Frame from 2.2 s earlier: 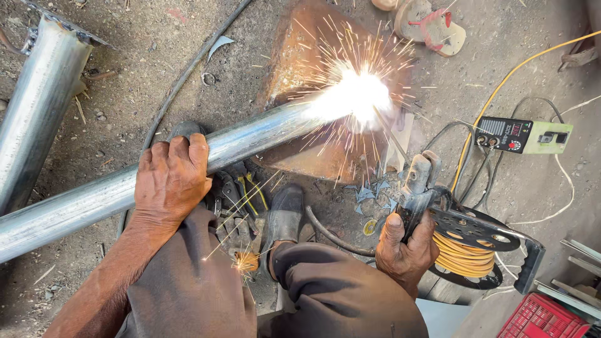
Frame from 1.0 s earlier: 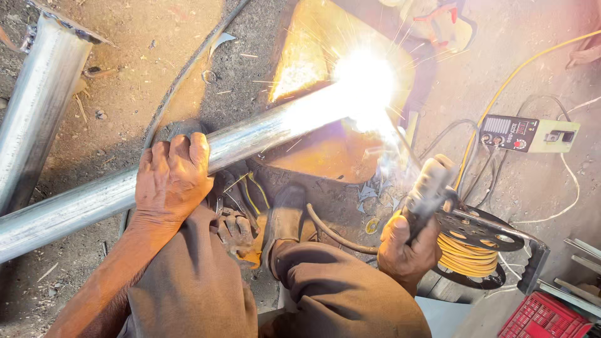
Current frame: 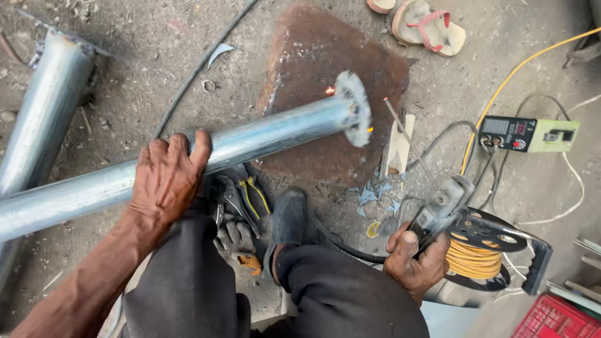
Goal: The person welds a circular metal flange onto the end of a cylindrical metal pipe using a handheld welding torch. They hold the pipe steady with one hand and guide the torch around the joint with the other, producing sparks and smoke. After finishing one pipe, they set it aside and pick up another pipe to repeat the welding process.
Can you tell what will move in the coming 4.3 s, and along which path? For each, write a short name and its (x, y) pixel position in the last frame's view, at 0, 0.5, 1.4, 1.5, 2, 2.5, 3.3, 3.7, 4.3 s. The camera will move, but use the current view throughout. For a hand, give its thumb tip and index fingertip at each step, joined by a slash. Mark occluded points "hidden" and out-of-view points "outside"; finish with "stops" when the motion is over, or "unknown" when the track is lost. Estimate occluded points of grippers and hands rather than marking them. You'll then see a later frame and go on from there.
welding electrode holder with rod: (439, 212) (430, 222) (440, 226) (433, 223) (421, 204) (422, 200) (430, 203) (423, 200) (434, 206)
left hand: (188, 156)/(201, 129) (198, 145)/(199, 123) (212, 170)/(206, 139) (216, 176)/(207, 138) (219, 178)/(207, 141) (215, 171)/(206, 150) (219, 176)/(208, 142) stops
right hand: (411, 230)/(417, 224) (405, 243)/(424, 229) (412, 248)/(426, 235) (409, 243)/(428, 231) (403, 225)/(429, 215) (402, 224)/(424, 210) (405, 222)/(428, 213) (401, 219)/(427, 210) (408, 227)/(425, 217)

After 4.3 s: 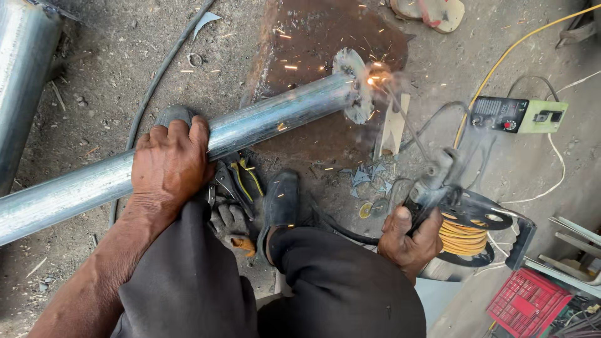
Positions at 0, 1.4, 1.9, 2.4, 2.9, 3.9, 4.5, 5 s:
welding electrode holder with rod: (429, 188) (434, 193) (420, 184) (417, 182) (432, 177) (419, 182) (431, 189) (418, 181)
left hand: (208, 157)/(195, 121) (207, 168)/(189, 123) (210, 172)/(193, 132) stops
right hand: (403, 208)/(419, 198) (405, 212)/(419, 200) (397, 204)/(426, 195) (395, 202)/(419, 192) (410, 197)/(411, 189) (396, 204)/(419, 191) (404, 208)/(416, 194) (394, 201)/(412, 190)

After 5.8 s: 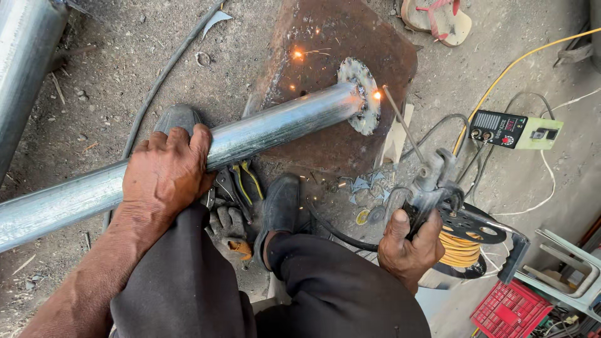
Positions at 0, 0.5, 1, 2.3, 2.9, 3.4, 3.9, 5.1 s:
galvanized steel pipe with round flanges: (218, 146) (220, 146) (220, 146) (216, 145) (207, 137) (213, 105) (338, 183) (358, 206)
welding electrode holder with rod: (428, 191) (415, 183) (433, 192) (450, 208) (559, 268) (585, 265) (541, 240) (505, 241)
left hand: (214, 173)/(196, 135) (207, 175)/(197, 133) (210, 170)/(197, 133) (213, 174)/(196, 133) (211, 165)/(197, 128) (198, 139)/(191, 81) (246, 166)/(342, 135) (296, 184)/(408, 222)
right hand: (400, 209)/(423, 201) (392, 204)/(419, 191) (403, 210)/(421, 195) (423, 226)/(422, 217) (535, 280)/(533, 263) (536, 274)/(539, 266) (508, 240)/(513, 235) (499, 238)/(502, 233)

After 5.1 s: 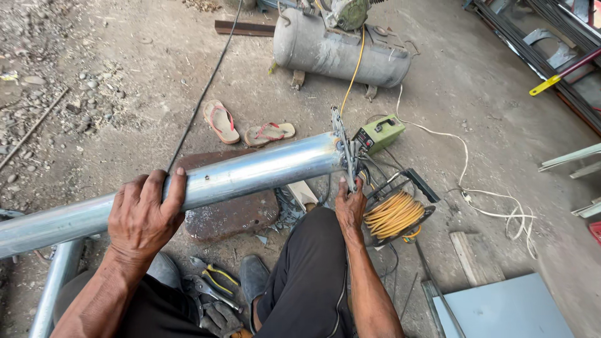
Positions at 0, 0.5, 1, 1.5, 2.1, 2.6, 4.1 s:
galvanized steel pipe with round flanges: (193, 188) (184, 195) (186, 203) (168, 214) (166, 246) (151, 244) (160, 243)
welding electrode holder with rod: (351, 171) (357, 176) (367, 174) (363, 190) (338, 192) (306, 203) (296, 196)
left hand: (176, 204)/(183, 170) (158, 193)/(171, 176) (189, 226)/(175, 184) (167, 236)/(158, 198) (166, 259)/(160, 226) (167, 242)/(143, 230) (166, 242)/(150, 229)
right hand: (340, 172)/(351, 170) (343, 176)/(355, 165) (357, 182)/(360, 181) (355, 198)/(357, 192) (332, 205)/(333, 198) (297, 215)/(305, 218) (289, 211)/(302, 201)

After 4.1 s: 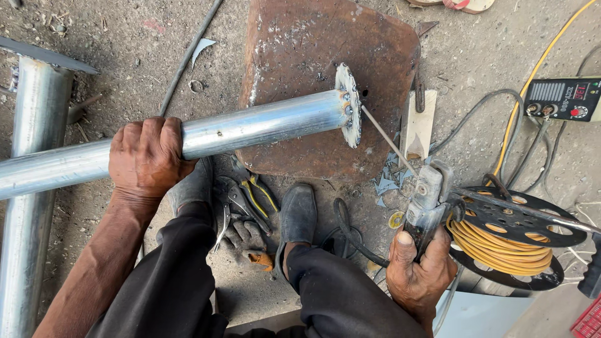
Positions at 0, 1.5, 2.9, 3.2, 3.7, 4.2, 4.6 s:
welding electrode holder with rod: (425, 207) (422, 198) (419, 221) (417, 217) (416, 213) (422, 217) (418, 213)
left hand: (200, 137)/(180, 114) (203, 136)/(179, 113) (196, 136)/(175, 118) (195, 139)/(175, 115) (188, 129)/(172, 117) (197, 138)/(174, 117) (196, 137)/(174, 117)
right hand: (401, 234)/(425, 213) (400, 224)/(421, 205) (398, 241)/(412, 227) (396, 240)/(412, 222) (394, 239)/(413, 218) (398, 239)/(414, 221) (395, 235)/(412, 216)

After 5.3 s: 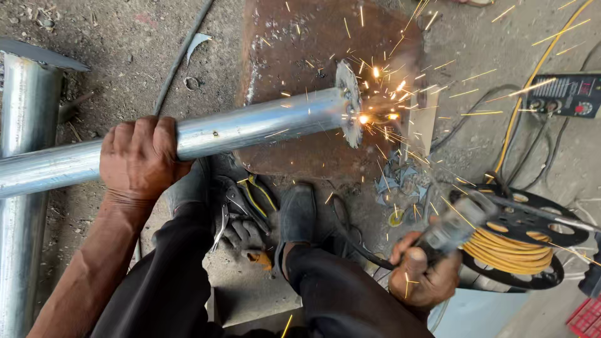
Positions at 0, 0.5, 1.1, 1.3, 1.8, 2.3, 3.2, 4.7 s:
welding electrode holder with rod: (452, 227) (472, 226) (443, 218) (434, 208) (429, 205) (431, 203) (430, 202) (436, 203)
left hand: (191, 139)/(170, 116) (183, 155)/(174, 126) (182, 152)/(169, 123) (184, 156)/(169, 121) (185, 148)/(171, 118) (176, 125)/(167, 113) (178, 125)/(169, 112) (175, 131)/(172, 121)
right hand: (426, 251)/(442, 223) (436, 245)/(453, 226) (412, 240)/(430, 222) (405, 230)/(425, 210) (401, 228)/(421, 210) (399, 229)/(414, 215) (402, 228)/(422, 207) (408, 229)/(433, 210)

